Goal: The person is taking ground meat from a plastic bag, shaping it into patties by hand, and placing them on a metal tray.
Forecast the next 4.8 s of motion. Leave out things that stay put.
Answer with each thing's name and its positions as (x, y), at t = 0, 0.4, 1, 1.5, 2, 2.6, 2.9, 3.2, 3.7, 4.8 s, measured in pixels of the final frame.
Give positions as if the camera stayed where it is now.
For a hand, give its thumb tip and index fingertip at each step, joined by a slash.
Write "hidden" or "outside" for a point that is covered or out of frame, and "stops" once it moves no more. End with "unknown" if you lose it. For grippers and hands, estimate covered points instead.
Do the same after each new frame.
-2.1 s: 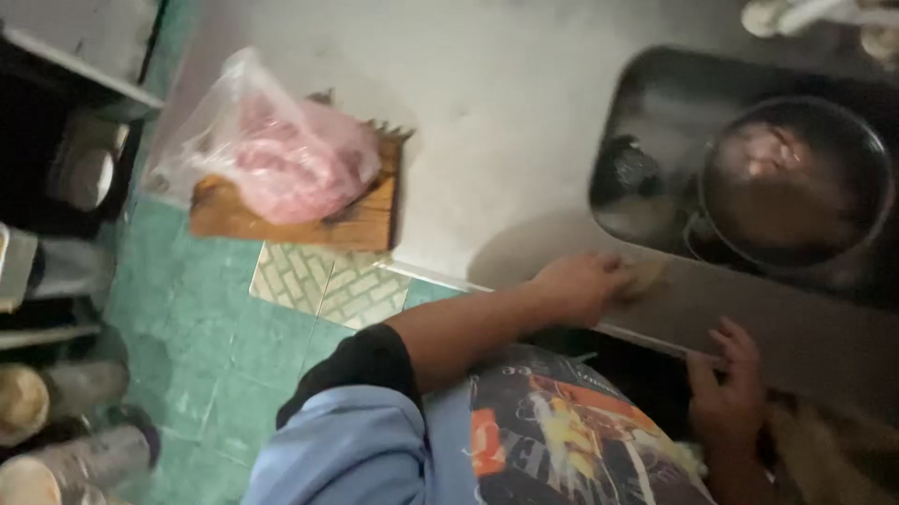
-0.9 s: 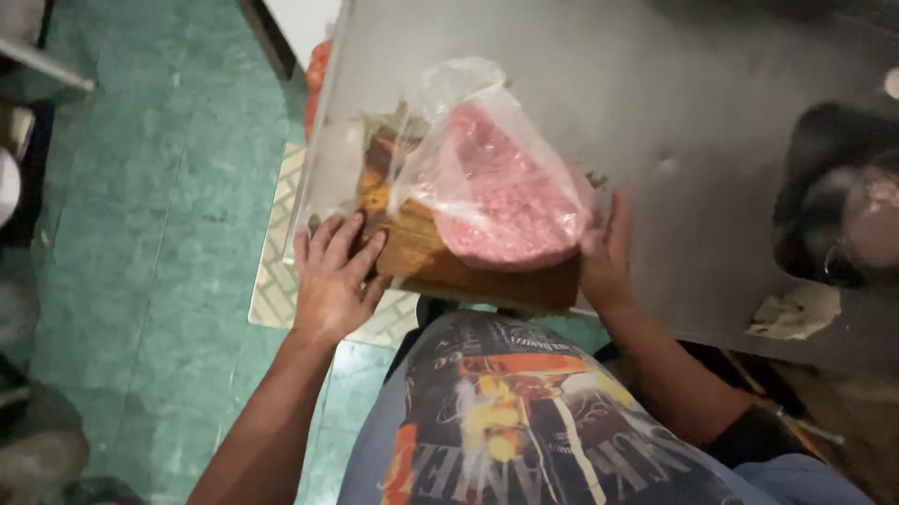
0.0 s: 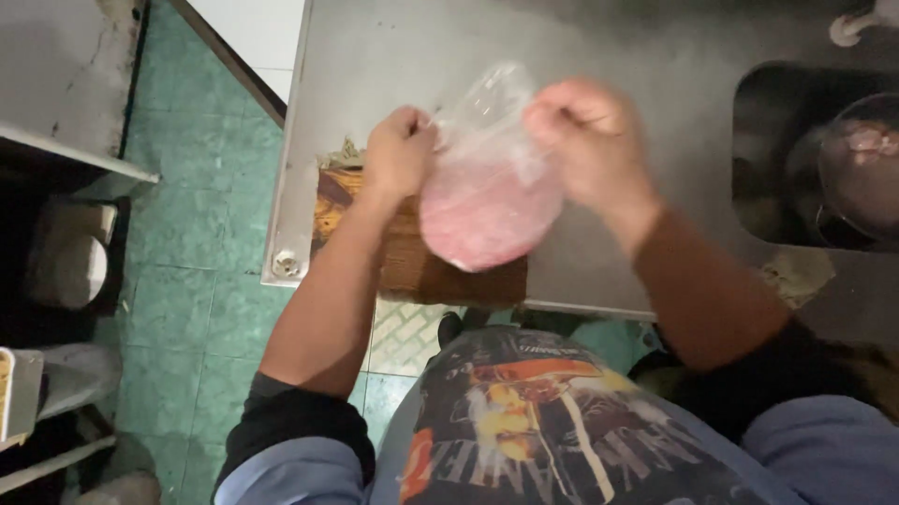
clear plastic bag of ground meat: (489, 196) (606, 174) (479, 204) (446, 203) (469, 187) (466, 189) (465, 192) (462, 182) (483, 190) (457, 175)
left hand: (437, 128)/(434, 129) (519, 106)/(522, 110) (392, 164)/(386, 171) (335, 190)/(298, 134) (395, 208)/(407, 190) (406, 251)/(411, 211) (401, 237)/(411, 203) (395, 246)/(394, 231) (392, 223)/(400, 207) (365, 221)/(388, 192)
right hand: (532, 115)/(530, 123) (727, 81)/(717, 101) (561, 170)/(563, 169) (448, 287)/(456, 281) (469, 234)/(447, 180) (430, 230)/(416, 196) (422, 214)/(420, 192) (425, 219)/(415, 183) (404, 204)/(411, 186) (441, 224)/(421, 192)

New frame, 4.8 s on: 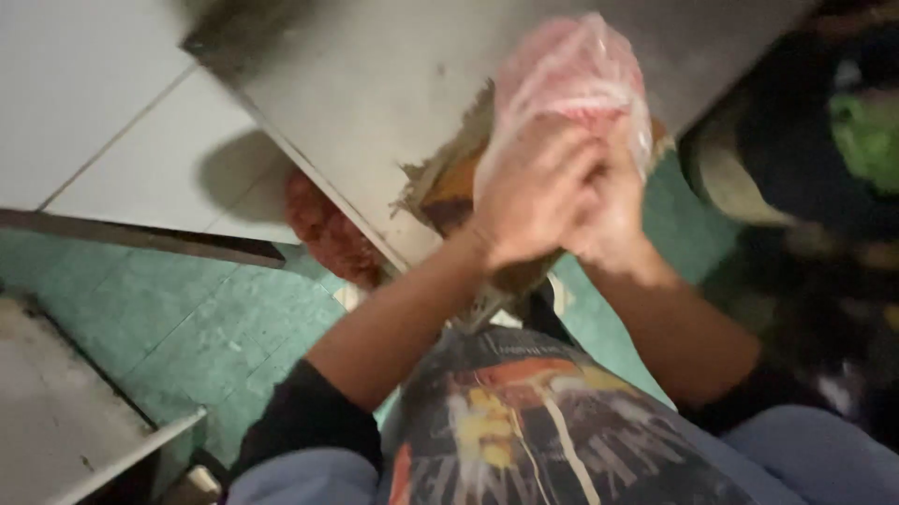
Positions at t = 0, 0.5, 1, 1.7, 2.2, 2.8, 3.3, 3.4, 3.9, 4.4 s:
ball of ground meat: hidden (560, 177) (543, 161) (592, 159) (515, 127) (584, 161) (585, 146) (580, 148) (604, 144) (561, 132)
left hand: (593, 172)/(595, 126) (522, 157)/(525, 151) (539, 188)/(545, 133) (524, 171)/(545, 147) (506, 85)/(546, 104) (541, 127)/(540, 125) (541, 167)/(567, 134) (536, 164)/(557, 139) (535, 148)/(562, 115) (557, 149)/(580, 126)
right hand: (634, 119)/(579, 118) (596, 151)/(568, 135) (546, 162)/(551, 133) (598, 159)/(618, 123) (589, 152)/(543, 131) (650, 178)/(608, 136) (558, 154)/(596, 131) (554, 153)/(592, 130) (604, 174)/(647, 128) (629, 156)/(582, 100)

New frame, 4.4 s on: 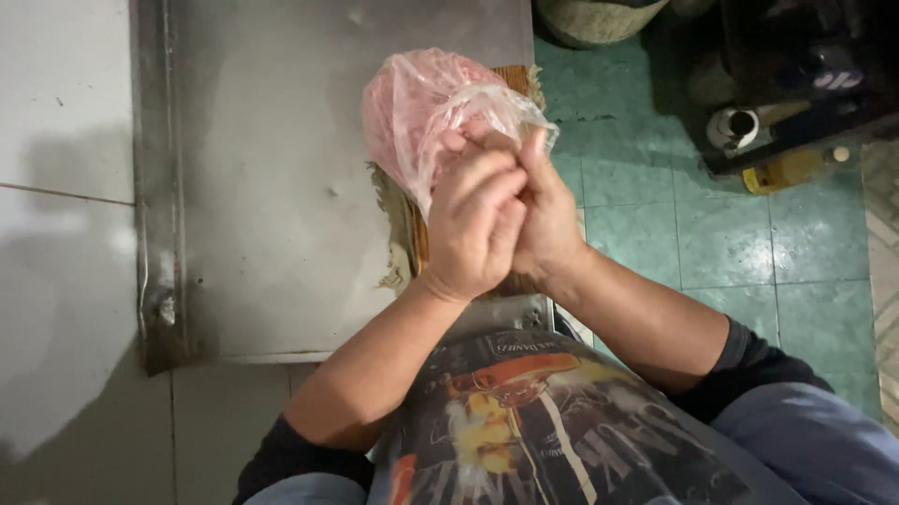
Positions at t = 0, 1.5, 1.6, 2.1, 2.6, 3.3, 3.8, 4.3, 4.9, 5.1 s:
clear plastic bag of ground meat: (435, 108) (435, 108) (435, 108) (435, 108) (449, 133) (450, 149) (459, 148) (447, 140) stops
ball of ground meat: (494, 175) (202, 328) (190, 333) stops
ball of ground meat: hidden hidden hidden hidden hidden hidden hidden (421, 212) (510, 207) (517, 199)
left hand: (507, 192)/(503, 158) (241, 306)/(217, 301) (229, 301)/(184, 300) (259, 292)/(258, 284) (496, 203)/(497, 169) (475, 250)/(475, 231) (486, 274)/(476, 251) (429, 232)/(432, 211) (452, 205)/(457, 178) (446, 231)/(443, 199)
right hand: (555, 133)/(477, 128) (553, 197)/(492, 181) (563, 195)/(503, 182) (588, 188)/(558, 171) (524, 160)/(528, 142) (515, 196)/(509, 191) (529, 214)/(542, 171) (477, 241)/(471, 199) (539, 173)/(491, 176) (546, 159)/(497, 164)

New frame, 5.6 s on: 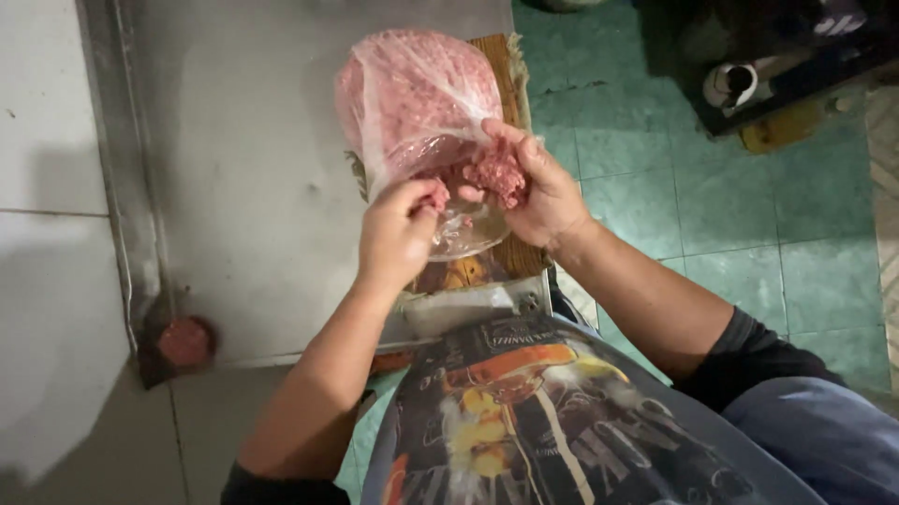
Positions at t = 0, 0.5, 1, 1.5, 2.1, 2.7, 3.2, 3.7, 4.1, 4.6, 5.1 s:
ball of ground meat: (499, 174) (500, 178) (495, 158) (513, 132) (468, 206) (490, 170) (469, 173) (504, 183) (536, 190) (631, 125) (558, 97)
left hand: (432, 205)/(439, 187) (486, 189)/(485, 169) (470, 197)/(458, 173) (453, 207)/(438, 195) (451, 185)/(461, 164) (464, 167)/(463, 152) (453, 162)/(452, 133) (474, 169)/(490, 136) (494, 194)/(503, 120) (615, 118)/(602, 68) (529, 91)/(518, 40)
right hand: (535, 140)/(487, 129) (534, 138)/(494, 149) (478, 176)/(471, 140) (490, 177)/(501, 114) (506, 148)/(442, 126) (551, 100)/(464, 107) (549, 97)/(450, 121) (573, 113)/(484, 111) (600, 107)/(498, 120) (656, 27)/(557, 87) outside/(507, 70)

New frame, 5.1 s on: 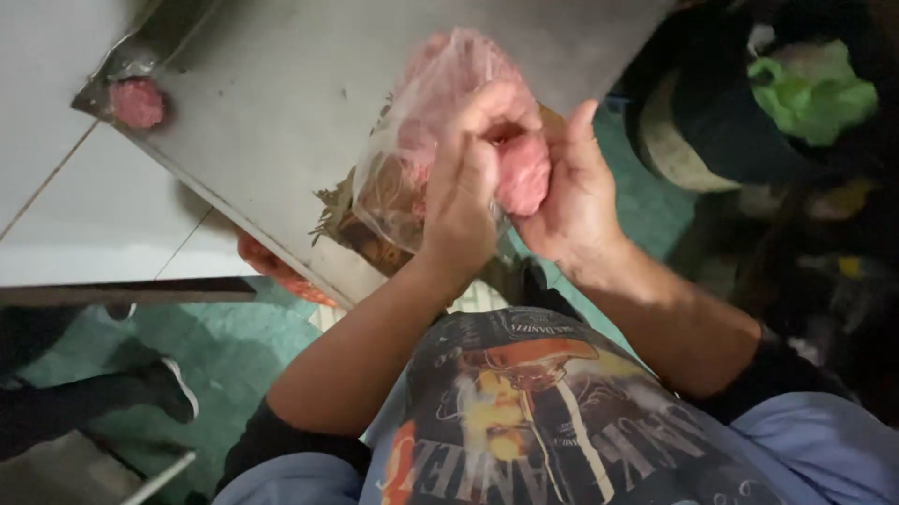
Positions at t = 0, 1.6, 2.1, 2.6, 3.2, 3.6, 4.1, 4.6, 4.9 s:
clear plastic bag of ground meat: (438, 112) (438, 112) (430, 113) (445, 108) (441, 114) (441, 112) (444, 121) (459, 64) (459, 64)
ball of ground meat: (521, 173) hidden hidden hidden hidden hidden hidden (178, 45) (178, 45)
ball of ground meat: hidden hidden hidden hidden hidden hidden hidden (443, 104) (456, 126)
left hand: (484, 136)/(512, 101) (116, 102)/(124, 114) (433, 213)/(416, 192) (456, 154)/(440, 118) (451, 185)/(441, 167) (438, 181)/(434, 165) (425, 220)/(422, 204) (459, 140)/(419, 82) (467, 115)/(444, 94)
right hand: (596, 123)/(517, 129) (603, 92)/(588, 76) (446, 144)/(408, 106) (477, 92)/(468, 87) (461, 107)/(451, 91) (461, 196)/(432, 170) (480, 203)/(469, 185) (444, 40)/(386, 78) (438, 56)/(401, 101)

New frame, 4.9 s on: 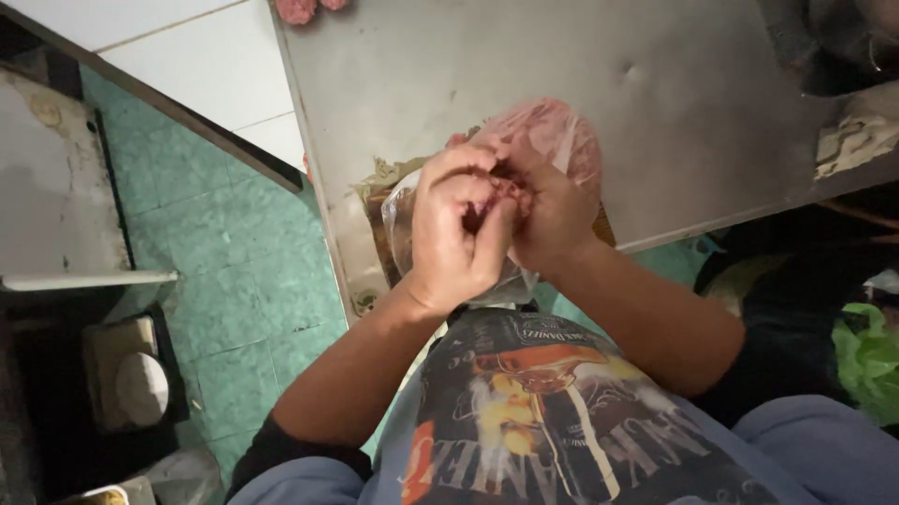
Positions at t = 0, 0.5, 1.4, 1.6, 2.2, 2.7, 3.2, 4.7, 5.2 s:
clear plastic bag of ground meat: (545, 147) (545, 147) (517, 181) (502, 176) (524, 150) (524, 150) (524, 150) (524, 150) (510, 163)
ball of ground meat: (501, 201) (515, 167) (619, 195) (596, 196) (552, 204) (554, 196) (533, 192) outside hidden
left hand: (510, 202)/(499, 176) (514, 189)/(508, 132) (504, 232)/(505, 217) (490, 237)/(490, 223) (548, 218)/(553, 179) (563, 184)/(563, 144) (570, 213)/(561, 203) (319, 15)/(316, 11) (483, 223)/(496, 186)
right hand: (533, 132)/(478, 148) (547, 125)/(489, 140) (673, 132)/(597, 157) (647, 145)/(589, 151) (607, 152)/(536, 161) (624, 146)/(549, 136) (617, 142)/(542, 148) (571, 238)/(599, 197) (543, 178)/(549, 171)

